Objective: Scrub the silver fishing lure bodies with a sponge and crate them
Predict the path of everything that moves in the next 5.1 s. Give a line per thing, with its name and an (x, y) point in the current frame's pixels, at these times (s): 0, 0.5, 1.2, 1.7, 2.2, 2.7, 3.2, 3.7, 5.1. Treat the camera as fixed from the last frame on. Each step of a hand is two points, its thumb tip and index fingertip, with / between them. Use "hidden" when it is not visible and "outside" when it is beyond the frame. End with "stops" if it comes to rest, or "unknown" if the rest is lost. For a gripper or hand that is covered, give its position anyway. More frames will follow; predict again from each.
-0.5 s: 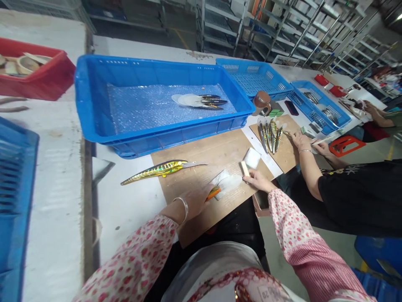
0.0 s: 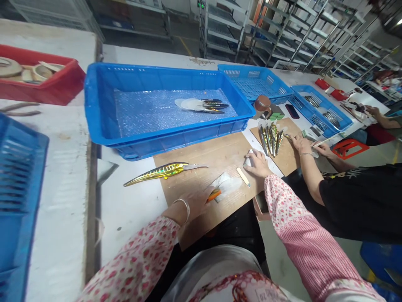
striped fishing lure with orange belly: hidden (208, 192) (207, 191) (208, 191) (209, 190) (207, 192) (208, 193) (209, 194) (213, 199)
white and green sponge: (251, 159) (238, 171) (215, 167) (236, 167) (232, 166) (214, 167) (229, 165) (240, 169) (237, 171)
right hand: (245, 167)/(246, 157) (235, 183)/(233, 169) (218, 175)/(221, 174) (226, 172)/(227, 173) (225, 171)/(225, 172) (218, 173)/(219, 173) (224, 171)/(224, 173) (230, 172)/(231, 173) (232, 173)/(231, 174)

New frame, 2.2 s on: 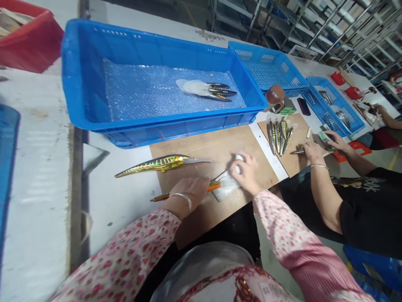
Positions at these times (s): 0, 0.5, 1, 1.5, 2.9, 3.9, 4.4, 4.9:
striped fishing lure with orange belly: (210, 187) (207, 189) (209, 191) (210, 191) (214, 197) stops
white and green sponge: (237, 164) (218, 164) (235, 164) (246, 169) (242, 170) (241, 173) (237, 180) (239, 177)
left hand: (205, 190)/(204, 187) (200, 191)/(202, 188) (199, 190)/(202, 189) (199, 189)/(202, 189) (213, 205)/(210, 196) stops
right hand: (229, 169)/(229, 169) (222, 171)/(223, 170) (228, 170)/(228, 170) (235, 170)/(235, 171) (236, 171)/(235, 172) (235, 175)/(234, 175) stops

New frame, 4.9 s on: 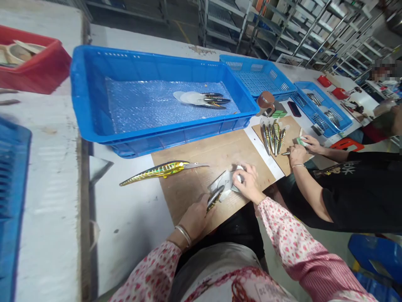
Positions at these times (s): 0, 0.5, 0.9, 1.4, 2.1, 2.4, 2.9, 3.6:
striped fishing lure with orange belly: (214, 199) (214, 198) (214, 198) (214, 199) (207, 194) (207, 193) (208, 192) (209, 197)
white and green sponge: (237, 177) (240, 164) (241, 163) (231, 182) (236, 164) (234, 165) (228, 167) (248, 166)
left hand: (214, 206)/(212, 200) (213, 206)/(213, 199) (213, 208)/(211, 199) (213, 207)/(212, 199) (202, 199)/(203, 191) (201, 200)/(201, 193) (201, 199)/(201, 192) (211, 205)/(207, 196)
right hand: (236, 175)/(235, 175) (236, 167)/(236, 167) (233, 171)/(233, 172) (229, 179)/(228, 178) (223, 172)/(224, 170) (225, 172)/(224, 171) (223, 173)/(223, 172) (246, 164)/(243, 167)

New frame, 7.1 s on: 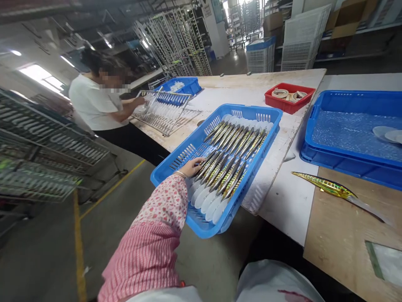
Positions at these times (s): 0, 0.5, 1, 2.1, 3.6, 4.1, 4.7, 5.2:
gold-green striped fishing lure: (328, 186) (328, 186) (320, 183) (379, 262) (382, 264) (380, 260) (378, 262) (377, 261)
left hand: (206, 165)/(207, 161) (271, 158)/(272, 152) (334, 193)/(337, 189) (376, 272)/(372, 261) (379, 274)/(378, 265) (377, 270)/(375, 260) stops

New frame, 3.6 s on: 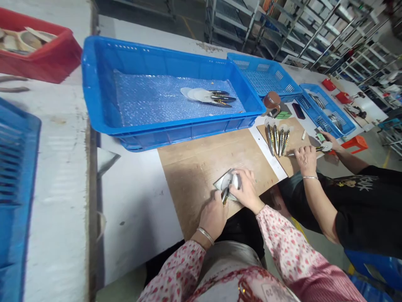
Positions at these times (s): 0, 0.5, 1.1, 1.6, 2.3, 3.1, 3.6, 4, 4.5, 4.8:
gold-green striped fishing lure: (224, 195) (223, 194) (223, 196) (222, 196) (196, 198) stops
white and green sponge: (235, 183) (238, 166) (233, 178) (233, 177) (249, 161) (233, 166) (213, 170) (217, 168) (236, 164) (232, 165)
left hand: (226, 203)/(224, 196) (224, 201)/(222, 195) (224, 201)/(222, 196) (224, 201)/(222, 196) (212, 197)/(211, 192) (207, 190)/(209, 190) stops
right hand: (233, 176)/(233, 166) (234, 172)/(234, 162) (232, 174)/(231, 163) (232, 175)/(231, 164) (248, 159)/(250, 149) (225, 173)/(221, 158) (220, 175)/(215, 158) (219, 174)/(215, 158) (224, 170)/(222, 156) (226, 172)/(224, 157)

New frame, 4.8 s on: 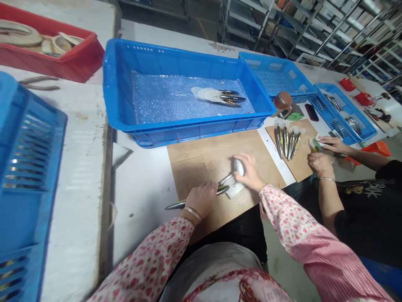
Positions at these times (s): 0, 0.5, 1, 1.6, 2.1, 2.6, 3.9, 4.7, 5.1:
gold-green striped fishing lure: (200, 198) (200, 197) (198, 198) (226, 194) (226, 192) (227, 194) (223, 193) (203, 196) (202, 198)
white and green sponge: (238, 167) (241, 165) (219, 168) (238, 178) (244, 163) (238, 175) (244, 163) (240, 162) (228, 167)
left hand: (212, 190)/(214, 190) (212, 189)/(214, 190) (211, 189)/(213, 189) (229, 197)/(225, 192) (229, 198)/(225, 193) (230, 198)/(226, 193) (227, 196)/(224, 191) (216, 189)/(215, 188) (215, 188)/(215, 188)
right hand: (232, 173)/(230, 158) (232, 171)/(231, 156) (224, 172)/(221, 156) (237, 176)/(238, 162) (238, 170)/(240, 157) (237, 172)/(238, 160) (238, 166)/(239, 156) (229, 168)/(229, 155) (232, 168)/(230, 155)

